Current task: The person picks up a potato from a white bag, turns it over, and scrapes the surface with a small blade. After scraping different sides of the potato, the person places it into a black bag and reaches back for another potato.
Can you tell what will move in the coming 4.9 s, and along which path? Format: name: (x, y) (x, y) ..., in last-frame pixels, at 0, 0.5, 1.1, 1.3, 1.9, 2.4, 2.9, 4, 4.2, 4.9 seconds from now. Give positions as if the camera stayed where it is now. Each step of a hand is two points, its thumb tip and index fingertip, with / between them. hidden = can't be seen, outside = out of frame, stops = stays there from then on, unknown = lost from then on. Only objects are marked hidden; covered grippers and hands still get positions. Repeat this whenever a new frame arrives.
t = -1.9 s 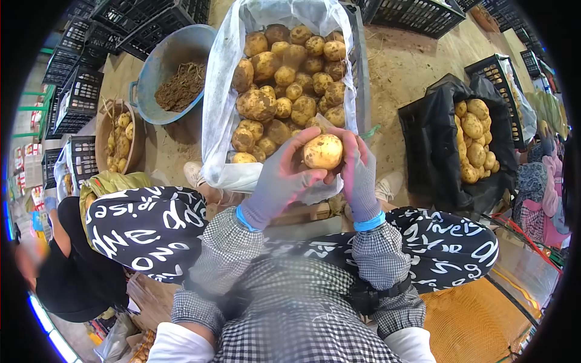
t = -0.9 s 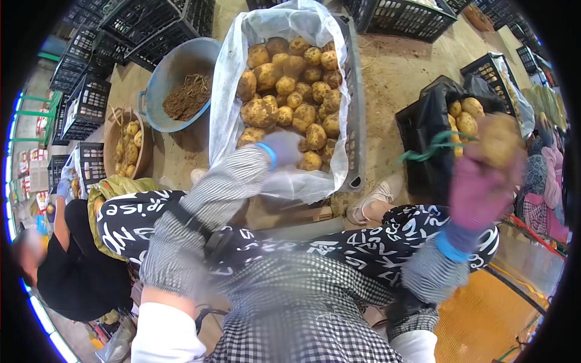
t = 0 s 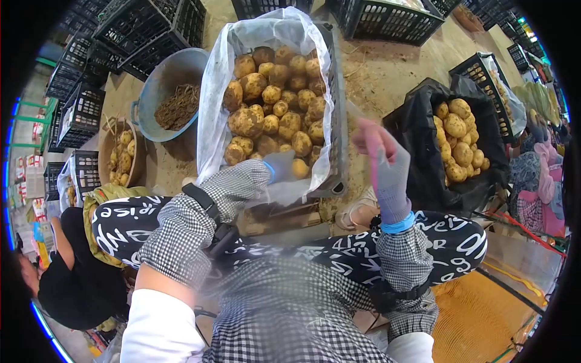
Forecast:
large oval potato: (299, 169) (300, 159) (291, 155) (291, 151) (289, 144) (408, 114) (559, 191) hidden hidden hidden
round speckled potato: hidden hidden hidden hidden hidden hidden hidden (293, 163) (293, 162) (460, 123)
small blade with green string: (354, 111) (331, 114) (305, 119) (313, 116) hidden hidden hidden (289, 135) (290, 127) hidden
left hand: (298, 181)/(289, 159) (303, 175)/(297, 134) (277, 151)/(288, 140) (282, 155)/(287, 136) (291, 166)/(279, 126) (283, 142)/(281, 126) (312, 158)/(303, 132) (290, 162)/(285, 144) (275, 144)/(284, 141) (311, 163)/(312, 147)
right hand: (369, 133)/(361, 123) (323, 152)/(306, 149) (320, 146)/(310, 135) (329, 138)/(318, 128) (301, 167)/(308, 127) (431, 134)/(411, 108) (566, 208)/(566, 185) (286, 190)/(300, 144) (289, 186)/(303, 140) (472, 140)/(456, 119)

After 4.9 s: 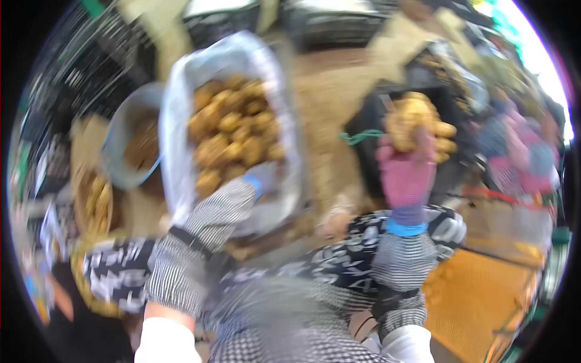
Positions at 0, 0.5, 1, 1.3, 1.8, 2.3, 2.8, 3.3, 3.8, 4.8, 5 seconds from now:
muddy potato: hidden hidden (256, 164) (264, 175) (257, 180) (262, 195) (258, 176) (252, 173) (256, 177) (271, 178) (269, 184)
small blade with green string: hidden hidden (306, 130) (289, 138) (262, 153) (255, 167) (258, 145) (265, 147) (260, 148) (270, 149) (270, 155)
left hand: (278, 185)/(277, 169) (279, 168)/(271, 165) (257, 174)/(248, 146) (248, 179)/(243, 154) (265, 181)/(254, 165) (249, 169)/(250, 174) (241, 166)/(254, 161) (242, 171)/(244, 154) (244, 172)/(248, 159) (254, 173)/(275, 177) (251, 172)/(277, 179)
right hand: (426, 135)/(407, 119) (559, 176)/(557, 161) (298, 171)/(304, 143) (268, 203)/(279, 152) (260, 203)/(263, 161) (263, 216)/(260, 176) (259, 191)/(260, 154) (274, 173)/(270, 153) (261, 201)/(264, 159) (262, 185)/(277, 158) (277, 171)/(278, 160)

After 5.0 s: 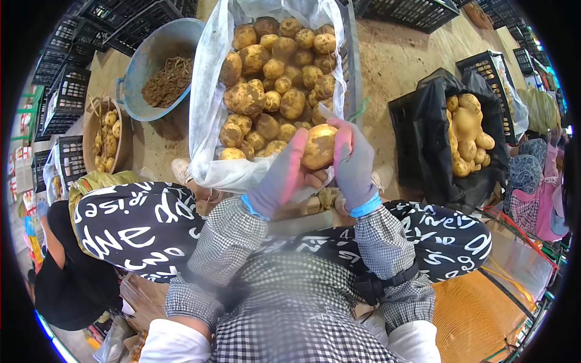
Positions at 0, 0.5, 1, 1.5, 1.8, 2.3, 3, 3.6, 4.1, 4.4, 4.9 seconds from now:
muddy potato: (320, 147) (306, 136) (304, 137) (298, 136) (295, 140) (302, 139) (299, 139) (296, 137) (305, 142) (320, 140) (319, 146)
small blade with green string: (328, 113) (324, 118) (322, 118) (317, 121) (306, 129) (290, 141) (320, 117) (302, 130) hidden hidden hidden
left hand: (303, 128)/(329, 143) (284, 121)/(310, 128) (286, 126)/(303, 134) (274, 117)/(302, 128) (275, 123)/(299, 137) (277, 125)/(300, 136) (283, 123)/(307, 132) (278, 124)/(296, 130) (297, 143)/(317, 140) (300, 139)/(306, 129) (306, 154)/(309, 127)
right hand: (333, 135)/(335, 122) (332, 141)/(335, 114) (329, 142)/(325, 118) (326, 145)/(321, 120) (318, 151)/(310, 125) (318, 158)/(307, 135) (333, 139)/(325, 118) (320, 144)/(311, 127) (309, 162)/(323, 115) (304, 160)/(319, 127) (326, 145)/(329, 127)

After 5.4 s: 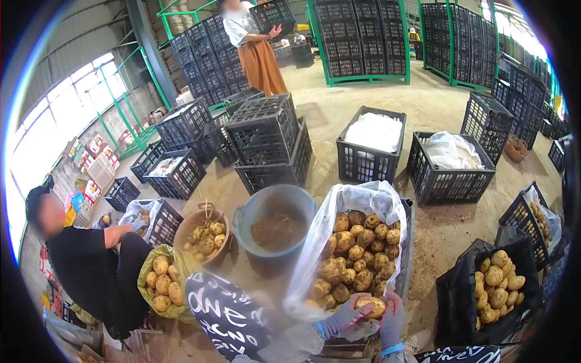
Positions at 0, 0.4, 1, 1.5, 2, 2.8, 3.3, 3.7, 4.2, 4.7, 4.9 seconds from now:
muddy potato: (370, 307) (368, 306) (378, 297) (374, 303) (375, 296) (373, 304) (374, 305) (386, 301) hidden hidden hidden
oblong mud-spotted potato: hidden hidden hidden hidden hidden hidden hidden hidden hidden (375, 283) (375, 296)
small blade with green string: hidden hidden (387, 280) (382, 283) (396, 277) hidden hidden hidden (453, 281) hidden hidden
left hand: (370, 301)/(370, 299) (367, 299)/(368, 296) (370, 302)/(373, 286) (369, 318)/(373, 293) (371, 312)/(371, 281) (368, 301)/(372, 287) (372, 303)/(374, 292) (353, 289)/(355, 282) (363, 285)/(368, 275) (382, 289)/(377, 281) (380, 305)/(374, 289)
right hand: (388, 302)/(387, 295) (364, 315)/(376, 294) (378, 305)/(386, 286) (386, 298)/(387, 288) (377, 310)/(389, 284) (369, 316)/(383, 291) (366, 315)/(383, 294) (382, 307)/(393, 292) (452, 296)/(455, 284) (390, 303)/(403, 284) (368, 311)/(386, 284)

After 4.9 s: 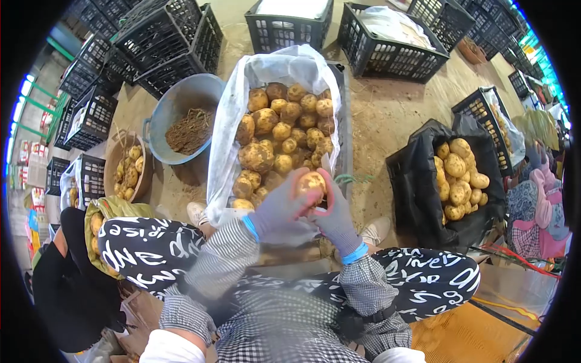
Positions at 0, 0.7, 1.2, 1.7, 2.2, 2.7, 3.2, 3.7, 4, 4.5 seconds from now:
oblong mud-spotted potato: (310, 186) (305, 190) (305, 196) (306, 205) (305, 194) (303, 191) (298, 202) (300, 194) (306, 191) (305, 194)
left hand: (318, 200)/(308, 176) (291, 193)/(301, 177) (285, 182)/(312, 194) (289, 189)/(315, 202) (294, 192)/(308, 187) (309, 206)/(296, 171) (279, 185)/(294, 174) (297, 194)/(292, 171) (288, 181)/(300, 177) (286, 183)/(305, 187)
right hand: (306, 207)/(322, 168) (299, 209)/(323, 164) (330, 182)/(329, 174) (319, 189)/(319, 179) (327, 185)/(329, 171) (302, 214)/(315, 174) (303, 222)/(304, 189) (301, 213)/(314, 177) (320, 190)/(330, 174) (320, 190)/(321, 180)

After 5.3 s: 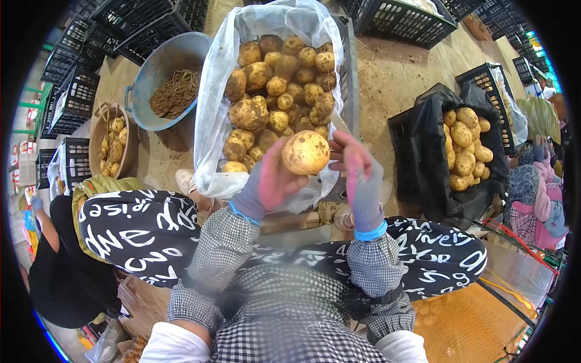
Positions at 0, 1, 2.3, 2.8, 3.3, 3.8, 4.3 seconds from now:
yellow speckled potato: hidden (313, 134) (302, 165) (297, 164) (296, 169) (301, 181) (295, 161)
small blade with green string: (340, 124) (390, 124) (316, 125) (311, 130) (306, 131) (308, 131) (300, 129)
left hand: (285, 140)/(304, 141) (314, 159)/(313, 120) (284, 162)/(294, 150) (281, 153)/(303, 154) (298, 170)/(294, 158) (312, 193)/(302, 153) (285, 141)/(272, 108)
right hand: (338, 154)/(339, 136) (390, 141)/(382, 131) (293, 177)/(317, 136) (300, 163)/(312, 141) (308, 161)/(309, 145) (319, 151)/(313, 140) (294, 184)/(302, 138)

